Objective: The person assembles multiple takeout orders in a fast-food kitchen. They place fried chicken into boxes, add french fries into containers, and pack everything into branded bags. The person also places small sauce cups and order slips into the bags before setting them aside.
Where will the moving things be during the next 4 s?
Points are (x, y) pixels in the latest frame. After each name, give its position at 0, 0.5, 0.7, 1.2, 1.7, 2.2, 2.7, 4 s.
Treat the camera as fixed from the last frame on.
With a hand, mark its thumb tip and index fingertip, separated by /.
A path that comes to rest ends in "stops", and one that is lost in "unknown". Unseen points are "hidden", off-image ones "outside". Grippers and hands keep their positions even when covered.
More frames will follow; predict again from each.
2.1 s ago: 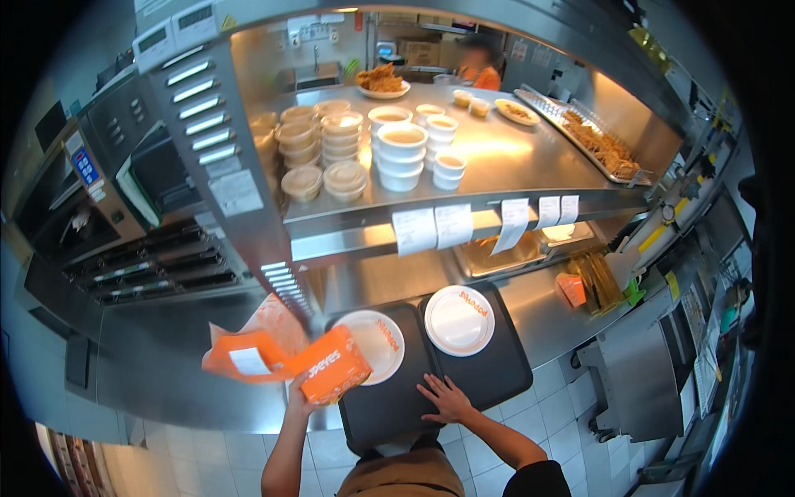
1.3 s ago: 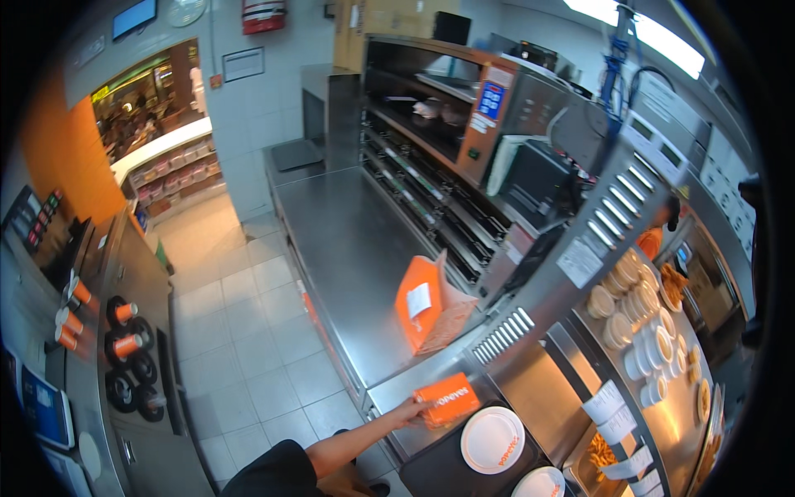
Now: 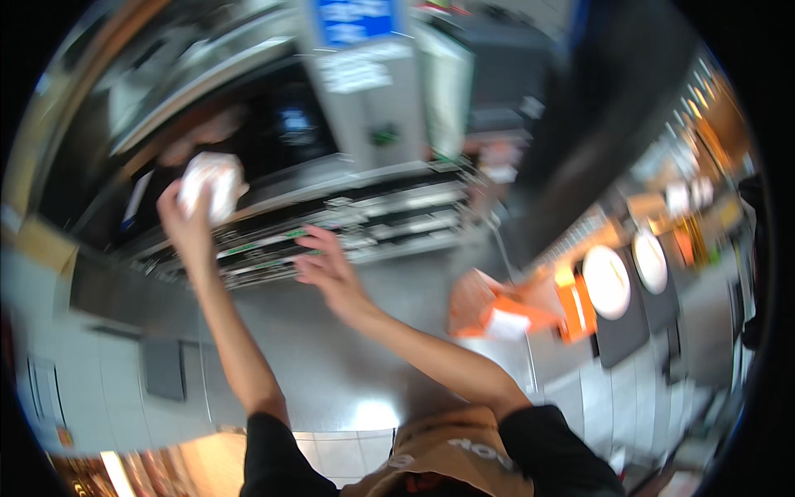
small orange paper bag with order slip: (499, 311) (499, 311) (498, 325) (506, 318) (457, 306) (348, 339) stops
paper-wrapped sandwich: (211, 186) (424, 318) (482, 301) (407, 325) (320, 346) (320, 346) (320, 346) hidden
paper-wrapped sandwich: hidden hidden hidden hidden (176, 159) (176, 159) (182, 177) (633, 346)
larger paper-wrapped sandwich: (216, 127) (216, 127) (216, 127) (216, 127) (216, 127) (216, 127) (234, 136) (682, 327)
left hand: (204, 184)/(186, 182) (499, 333)/(470, 279) (531, 320)/(536, 276) (491, 333)/(491, 323) (180, 181)/(179, 172) (180, 138)/(169, 138) (182, 163)/(187, 158) (618, 326)/(621, 327)
right hand: (302, 267)/(310, 228) (531, 332)/(537, 315) (533, 348)/(531, 345) (557, 339)/(557, 312) (500, 308)/(481, 296) (378, 310)/(369, 295) (215, 128)/(224, 102) (676, 328)/(689, 315)

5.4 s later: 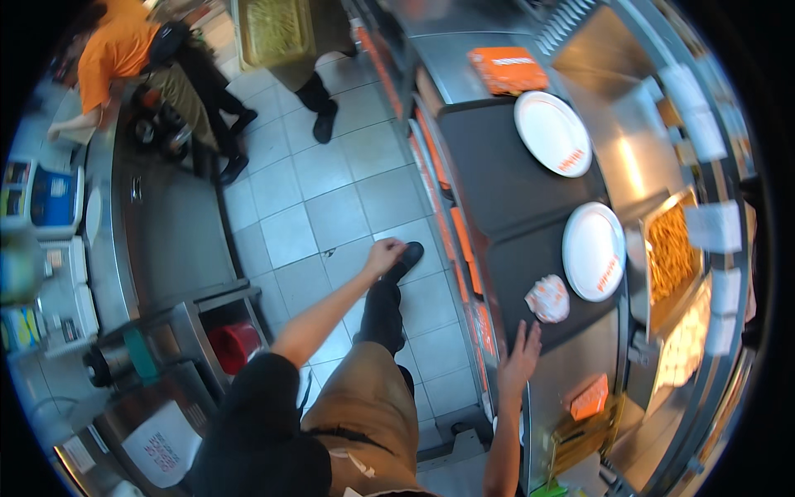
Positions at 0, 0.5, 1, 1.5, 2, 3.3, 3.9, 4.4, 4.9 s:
large orange and white Popeyes bag: hidden hidden hidden (356, 193) (522, 172) (603, 186) (544, 226) (545, 178) (503, 103)
left hand: (403, 245)/(405, 249) (419, 166)/(418, 164) (402, 171)/(404, 173) (359, 168)/(357, 169) (464, 60)/(458, 67) (601, 188)/(649, 206) (580, 142)/(602, 168) (446, 107)/(454, 127) (449, 142)/(451, 155)
right hand: (506, 346)/(525, 319) (491, 361)/(520, 341) (478, 363)/(507, 341) (504, 329)/(538, 306) (576, 170)/(562, 136) (598, 169)/(584, 157) (554, 181)/(558, 178) (546, 96)/(577, 74) (588, 184)/(633, 141)

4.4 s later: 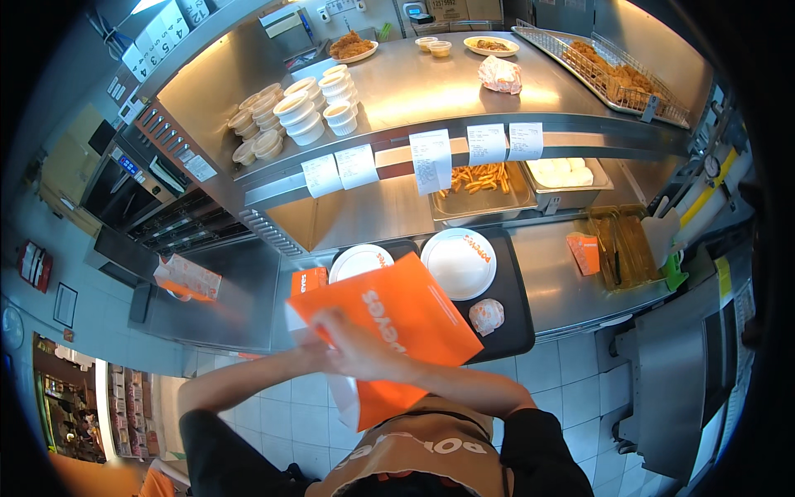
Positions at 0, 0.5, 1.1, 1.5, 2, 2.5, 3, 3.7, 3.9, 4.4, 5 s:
orange Popeyes box: (308, 281) (308, 281) (308, 281) (308, 281) (308, 281) (308, 281) (308, 281) (308, 281) (318, 298) (305, 326) (295, 262)
large orange and white Popeyes bag: (385, 338) (333, 358) (368, 329) (371, 315) (378, 322) (373, 337) (366, 340) (376, 320) (386, 332) (380, 332) (365, 323)
left hand: (330, 379)/(345, 373) (354, 375)/(363, 372) (383, 363)/(391, 362) (394, 348)/(401, 347) (405, 347)/(410, 347) (384, 366)/(388, 367) (392, 356)/(394, 357) (294, 272)/(295, 256) (322, 291)/(324, 274) (284, 319)/(291, 320) (260, 277)/(283, 228)
right hand: (332, 349)/(319, 326) (381, 356)/(359, 317) (415, 381)/(414, 331) (420, 369)/(423, 319) (438, 362)/(449, 308) (428, 353)/(448, 298) (424, 363)/(442, 307) (426, 295)/(415, 288) (425, 298)/(410, 292) (422, 313)/(405, 288) (409, 316)/(400, 280)

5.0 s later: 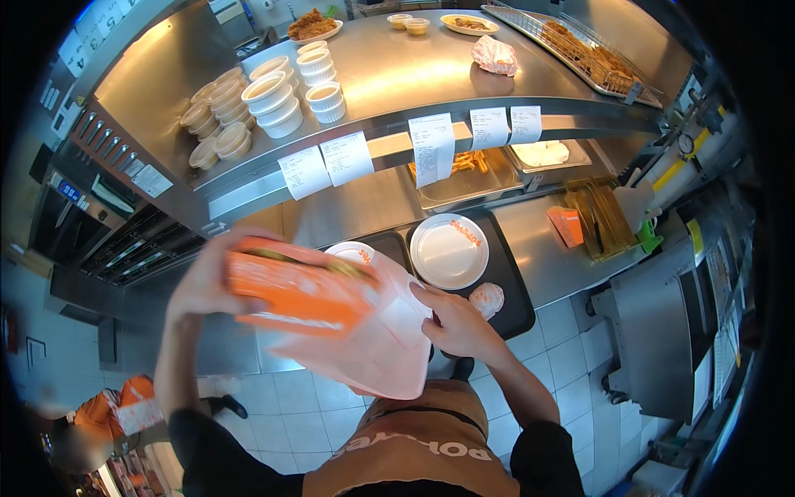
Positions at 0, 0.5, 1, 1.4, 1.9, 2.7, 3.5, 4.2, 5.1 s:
orange Popeyes box: (302, 288) (343, 352) hidden hidden hidden hidden hidden hidden hidden
large orange and white Popeyes bag: (373, 333) (371, 332) (354, 326) (370, 328) stops
metal tongs with black handle: (594, 227) (594, 227) (594, 227) (594, 227) (582, 219) (586, 297) (564, 273) (564, 296) (573, 311)
brown clamshell box: hidden hidden hidden hidden hidden hidden (552, 301) (539, 302) (591, 360)
left hand: (262, 315)/(275, 246) (360, 331)/(373, 326) (308, 327)/(324, 324) (564, 262)/(561, 257) (591, 233)/(581, 232) (584, 306)/(587, 299) (567, 296)/(557, 274) (565, 327)/(560, 300) (576, 344)/(568, 323)
right hand: (431, 321)/(413, 283) (415, 366)/(425, 305) (553, 326)/(547, 325) (549, 300)/(549, 302) (548, 300)/(548, 300) (569, 293)/(566, 289) (561, 295)/(557, 293) (547, 293)/(543, 291) (621, 373)/(618, 373)

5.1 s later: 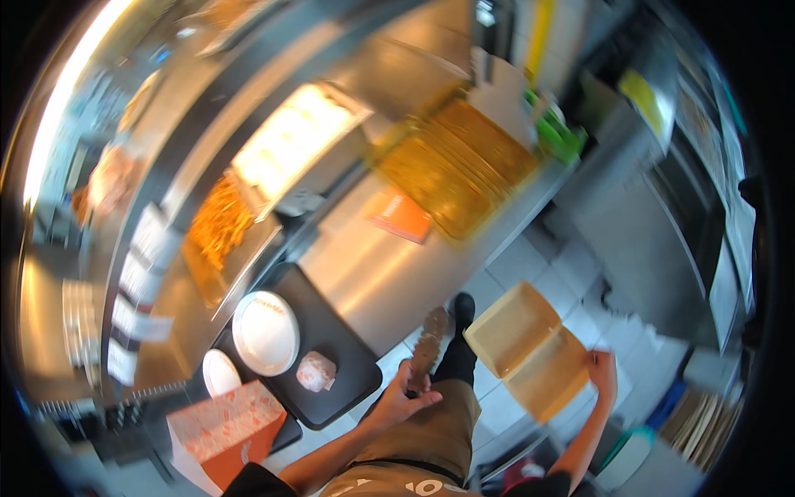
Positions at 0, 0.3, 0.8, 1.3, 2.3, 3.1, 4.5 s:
metal tongs with black handle: (425, 354) (378, 310) (344, 345) (354, 406) (246, 468) (157, 411) (156, 432)
brown clamshell box: (530, 350) (405, 318) (346, 322) (313, 371) (215, 439) (205, 431) (149, 444)
white wrapped rice portion: hidden hidden hidden (341, 371) (220, 435) (213, 444) (158, 455)
left hand: (440, 399)/(426, 368) (389, 365)/(364, 341) (353, 365)/(331, 352) (357, 420)/(320, 398) (216, 481)/(215, 482) (131, 436)/(129, 433) (132, 467)/(133, 462)
right hand: (582, 355)/(579, 355) (476, 329)/(481, 329) (277, 178)/(282, 161) (341, 384)/(332, 342) (221, 445)/(218, 424) (206, 442)/(213, 433) (153, 456)/(157, 446)

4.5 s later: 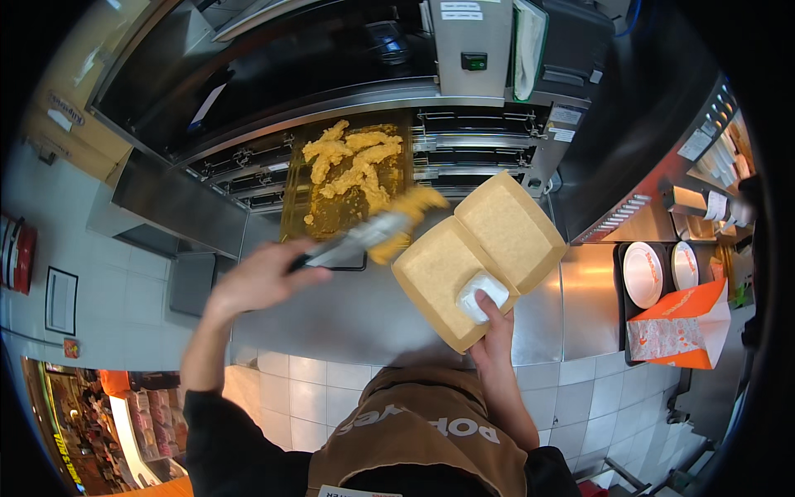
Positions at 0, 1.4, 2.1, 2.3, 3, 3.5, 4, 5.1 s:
metal tongs with black handle: (350, 242) (385, 259) (326, 161) (342, 160) (372, 249) (348, 201) (555, 328) (721, 276)
brown clamshell box: (478, 260) (486, 251) (509, 266) (507, 264) (503, 272) (567, 353) (628, 465) (723, 378)
white wrapped rice portion: (482, 296) (480, 295) (498, 306) (496, 303) (482, 310) (534, 379) (605, 478) (718, 393)
amber pan of chicken tenders: (348, 184) (348, 184) (348, 184) (348, 184) (348, 184) (350, 149) hidden hidden
fried chicken tender: (407, 216) (450, 266) (479, 282) (476, 280) (462, 285) (529, 347) (613, 457) (715, 380)
fried chicken tender: (344, 181) (429, 246) (462, 259) (459, 257) (445, 257) (533, 317) (630, 439) (723, 364)
fried chicken tender: (376, 154) (376, 154) (376, 154) (366, 161) (450, 273) (533, 336) (620, 449) (717, 373)
left hand: (330, 274)/(320, 262) (360, 284)/(346, 261) (312, 185)/(298, 164) (322, 178)/(315, 154) (337, 296)/(332, 255) (347, 230)/(341, 202) (556, 337)/(554, 297) (725, 271)/(714, 264)
right hand: (483, 292)/(490, 277) (489, 290)/(493, 275) (507, 300)/(514, 287) (505, 299)/(515, 285) (491, 307)/(500, 295) (545, 380)/(551, 367) (610, 481)/(613, 472) (722, 392)/(717, 388)

